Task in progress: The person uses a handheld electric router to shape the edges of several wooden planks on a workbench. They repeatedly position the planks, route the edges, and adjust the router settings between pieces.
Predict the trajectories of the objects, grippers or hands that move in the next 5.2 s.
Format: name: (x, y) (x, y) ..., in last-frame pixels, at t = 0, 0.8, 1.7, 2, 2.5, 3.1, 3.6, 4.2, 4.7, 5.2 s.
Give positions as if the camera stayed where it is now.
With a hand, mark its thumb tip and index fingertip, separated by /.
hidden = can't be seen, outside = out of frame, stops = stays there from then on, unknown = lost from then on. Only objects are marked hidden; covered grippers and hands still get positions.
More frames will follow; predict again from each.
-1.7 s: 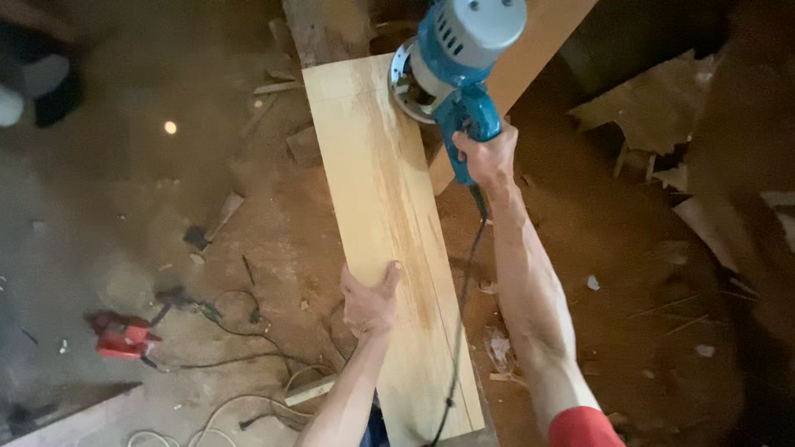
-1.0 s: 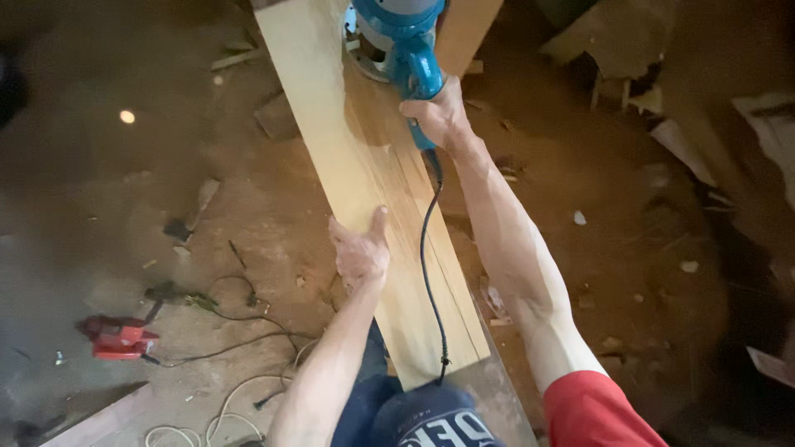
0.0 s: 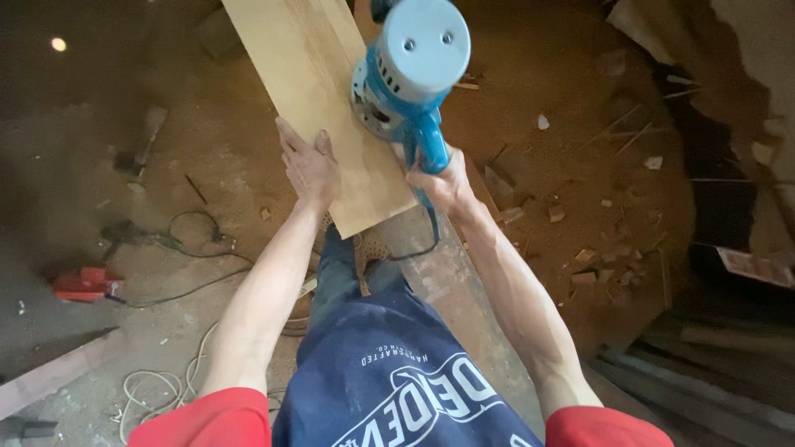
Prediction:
blue and grey electric router: (410, 82) (429, 155) (419, 153) (416, 148) (420, 129) (364, 4) (381, 31) outside outside outside
left hand: (325, 132)/(276, 117) (371, 145)/(292, 107) (365, 145)/(298, 119) (363, 145)/(300, 124) (344, 139)/(304, 115) (329, 133)/(283, 114) (316, 109)/(268, 89) (297, 94)/(253, 74) (330, 144)/(288, 128) (310, 116)/(271, 97)
right hand: (410, 179)/(421, 168) (437, 240)/(442, 231) (437, 241)/(439, 225) (437, 232)/(435, 216) (418, 203)/(425, 194) (367, 97)/(370, 86) (382, 138)/(390, 124) (353, 82)/(358, 73) outside (343, 44)/(350, 26)

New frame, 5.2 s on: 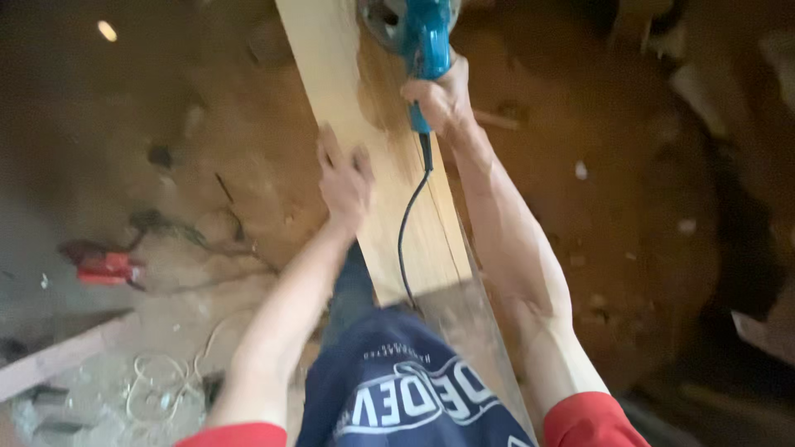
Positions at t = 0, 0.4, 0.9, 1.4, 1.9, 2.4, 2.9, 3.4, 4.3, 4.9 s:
blue and grey electric router: (416, 22) (449, 117) (441, 100) outside outside (429, 59) (457, 189) (457, 206) (449, 144) (436, 89)
left hand: (361, 149)/(325, 126) (345, 116)/(305, 91) (330, 106)/(279, 85) (355, 154)/(309, 145) (357, 167)/(313, 158) (346, 129)/(294, 115) (326, 101)/(277, 88) (325, 100)/(275, 89) (332, 103)/(283, 92) (338, 110)/(286, 98)
right hand: (408, 90)/(418, 72) (437, 208)/(443, 199) (417, 193)/(423, 183) outside (375, 34)/(380, 16) (420, 174)/(429, 158) (447, 285)/(455, 275) (465, 296)/(470, 286) (453, 244)/(459, 233) (442, 196)/(450, 184)

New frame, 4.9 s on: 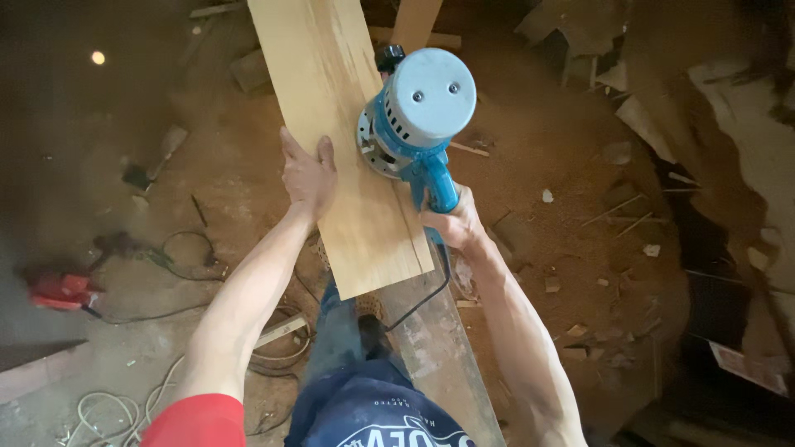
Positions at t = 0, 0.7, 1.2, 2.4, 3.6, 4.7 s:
blue and grey electric router: (417, 122) (412, 118) (394, 84) outside outside (432, 188)
left hand: (326, 140)/(277, 129) (322, 120)/(273, 114) (326, 137)/(272, 135) (346, 173)/(271, 154) (355, 193)/(295, 170) (347, 203)/(296, 188)
right hand: (424, 218)/(431, 207) (415, 215)/(424, 205) (397, 183)/(402, 169) (357, 80)/(361, 65) (325, 13)/outside (421, 280)/(427, 267)

